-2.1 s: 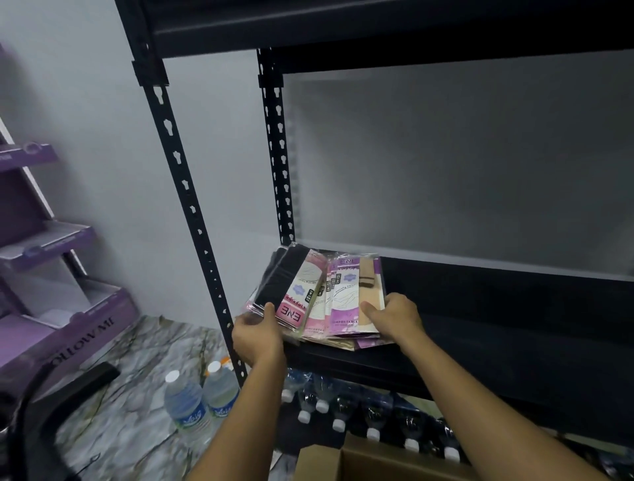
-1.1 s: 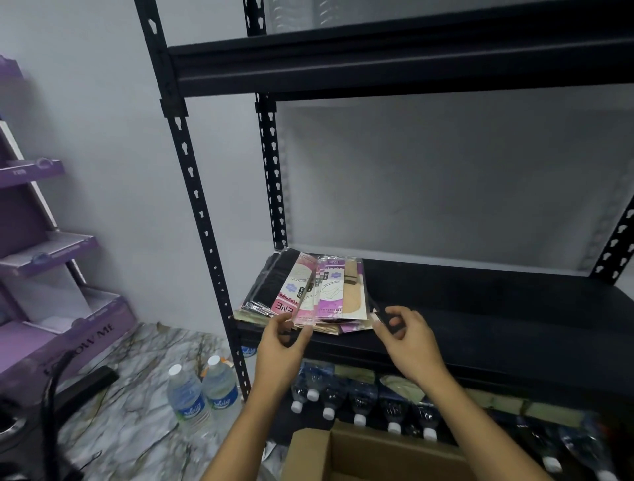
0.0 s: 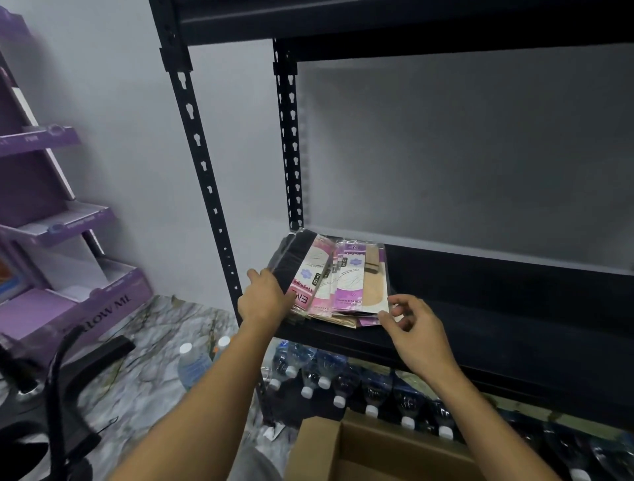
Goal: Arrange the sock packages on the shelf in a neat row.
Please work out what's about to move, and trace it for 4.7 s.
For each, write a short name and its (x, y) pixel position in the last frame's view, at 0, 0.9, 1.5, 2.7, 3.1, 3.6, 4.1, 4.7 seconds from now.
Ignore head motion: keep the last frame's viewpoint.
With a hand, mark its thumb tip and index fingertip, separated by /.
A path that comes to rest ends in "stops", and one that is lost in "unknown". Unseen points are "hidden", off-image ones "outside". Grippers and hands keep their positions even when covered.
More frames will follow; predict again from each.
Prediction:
black sock package with pink label: (302, 268) (315, 236) (382, 311) (492, 306) (501, 307) (511, 309) (582, 319) outside
beige sock package with purple label: (361, 278) (361, 278) (361, 278) (366, 278) (362, 277) (382, 277) (428, 276) (510, 312)
left hand: (295, 290)/(267, 283) (282, 234)/(281, 228) (348, 271)/(359, 264) (350, 291)/(332, 280) (354, 299)/(323, 286) (351, 304)/(342, 284) (399, 331)/(381, 306) (465, 362)/(449, 334)
right hand: (381, 312)/(386, 299) (391, 292)/(395, 278) (412, 332)/(415, 304) (517, 337)/(522, 322) (524, 337)/(527, 328) (535, 345)/(538, 330) (624, 370)/(619, 342) outside

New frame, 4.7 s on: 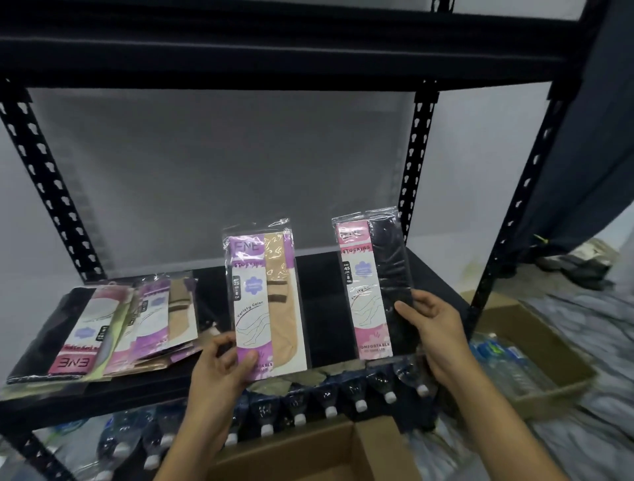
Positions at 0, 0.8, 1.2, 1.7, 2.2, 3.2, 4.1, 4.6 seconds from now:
black sock package with pink label: (374, 286) (403, 283) stops
beige sock package with purple label: (266, 303) (300, 307) (331, 292) (331, 295) (321, 290) (345, 284) (346, 302) (350, 300)
left hand: (256, 356)/(242, 337) (287, 358)/(281, 339) (318, 333)/(308, 317) (320, 334)/(309, 320) (310, 332)/(300, 318) (265, 339)/(257, 325) (250, 340)/(245, 328) (126, 343)/(118, 333)
right hand: (395, 306)/(400, 293) (419, 287)/(426, 286) (422, 288)/(425, 291) (425, 279)/(434, 278) (366, 293)/(367, 288) (361, 297)/(362, 294) (362, 307)/(368, 296) (238, 312)/(239, 307)

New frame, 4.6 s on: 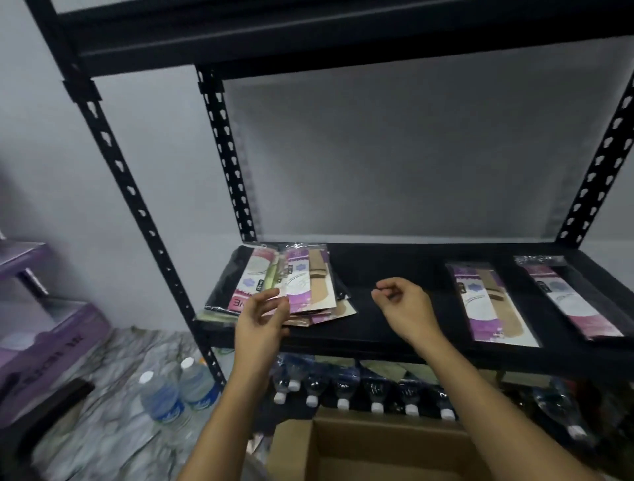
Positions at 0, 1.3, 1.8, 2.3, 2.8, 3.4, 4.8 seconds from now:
black sock package with pink label: (243, 279) (244, 286) (236, 290) (236, 271) (330, 262) (396, 269) (418, 289)
beige sock package with purple label: (308, 278) (308, 279) (313, 272) (337, 256) (423, 256) (505, 280) (503, 299)
left hand: (285, 299)/(278, 290) (237, 309)/(225, 297) (230, 318)/(219, 303) (234, 306)/(217, 291) (325, 305)/(307, 284) (392, 315)/(374, 289) (383, 315)/(391, 287)
right hand: (375, 291)/(376, 287) (320, 297)/(327, 286) (327, 295)/(335, 281) (352, 288)/(362, 271) (440, 303)/(455, 284) (527, 319)/(538, 304) (480, 267)/(485, 245)

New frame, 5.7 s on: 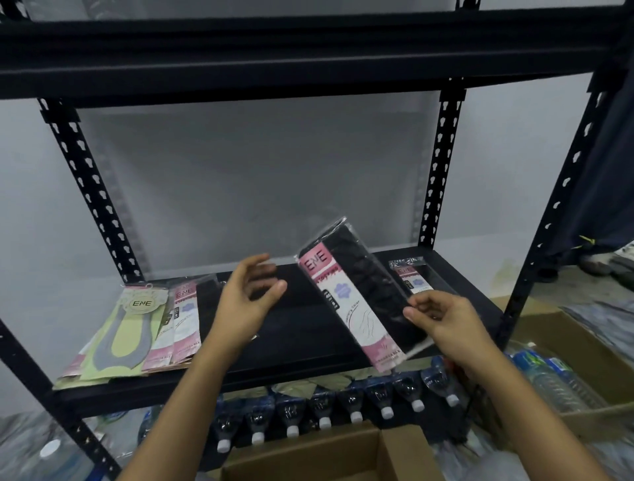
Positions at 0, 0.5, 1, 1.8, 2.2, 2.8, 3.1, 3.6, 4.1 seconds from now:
black sock package with pink label: (362, 296) (352, 298) (379, 290) (432, 289) (432, 290) (424, 283) (415, 289) stops
grey liner socks on yellow-green card: (125, 332) (125, 332) (125, 332) (125, 332) (125, 332) (125, 332) (125, 332) (125, 332) (139, 331)
left hand: (282, 285)/(271, 258) (344, 336)/(337, 321) (366, 326)/(356, 307) (374, 330)/(369, 314) (371, 345)/(368, 328) (324, 338)/(322, 322) (241, 341)/(237, 327) (127, 367)/(119, 353) (105, 361)/(77, 356)
right hand: (403, 314)/(405, 308) (385, 334)/(389, 328) (408, 333)/(418, 315) (461, 292)/(464, 290) (463, 298)/(462, 300) (430, 284)/(436, 281) (329, 294)/(334, 288) (215, 331)/(226, 327) (207, 333)/(215, 339)

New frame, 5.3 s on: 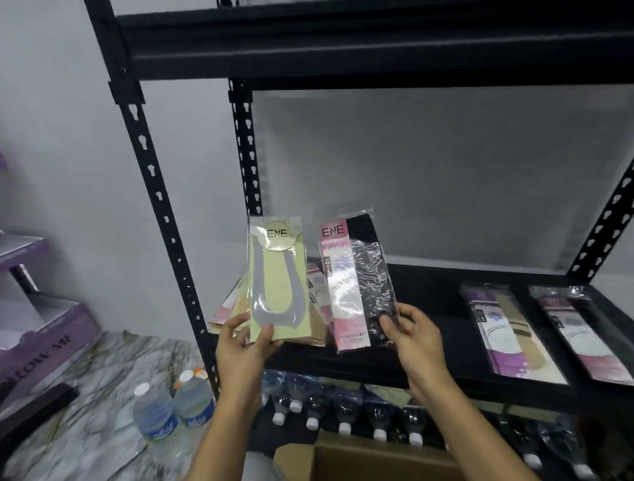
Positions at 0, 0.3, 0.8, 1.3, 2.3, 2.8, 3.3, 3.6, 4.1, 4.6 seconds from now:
grey liner socks on yellow-green card: (278, 279) (312, 282) (366, 283) (384, 286) (444, 321) (451, 322) (439, 308) (436, 307) (437, 316) (433, 324)
black sock package with pink label: (357, 282) (401, 270) (463, 282) (481, 289) (599, 333) stops
left hand: (270, 326)/(251, 315) (302, 338)/(283, 322) (359, 342)/(340, 328) (376, 341)/(359, 325) (439, 369)/(422, 352) (443, 366)/(425, 351) (431, 350)/(413, 333) (426, 350)/(409, 333) (432, 342)/(414, 333) (428, 347)/(400, 337)
right hand: (379, 320)/(384, 307) (423, 328)/(432, 312) (505, 348)/(513, 328) (526, 353)/(535, 338) outside outside (566, 338)/(570, 326) (525, 337)/(529, 324) (519, 345)/(523, 336) (525, 360)/(526, 346)

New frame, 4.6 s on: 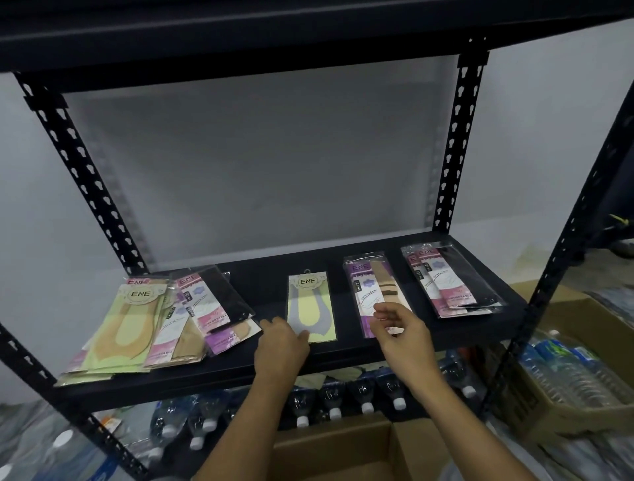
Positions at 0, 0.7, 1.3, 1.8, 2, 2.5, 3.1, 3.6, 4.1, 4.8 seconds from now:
beige liner socks on yellow-green card: (125, 325) (125, 325) (125, 325) (120, 326) (121, 332) (112, 303) (232, 255) (299, 247) (360, 267) (340, 282)
black sock package with pink label: (212, 300) (212, 300) (221, 300) (222, 294) (218, 294) (205, 272) (322, 236) (377, 240) (461, 267) (458, 271)
left hand: (305, 330)/(281, 327) (202, 325)/(184, 318) (110, 355)/(77, 352) (105, 360)/(79, 354) (89, 352)/(78, 353) (90, 353)/(79, 351) (217, 312)/(209, 309) (285, 303)/(273, 297) (349, 310)/(337, 304) (330, 317)/(316, 311)
right hand: (373, 320)/(373, 308) (298, 323)/(299, 312) (237, 306)/(254, 301) (226, 311)/(232, 312) (221, 307)/(225, 309) (225, 305)/(224, 299) (347, 292)/(349, 277) (407, 295)/(410, 280) (490, 295)/(492, 292) (487, 281)/(492, 282)

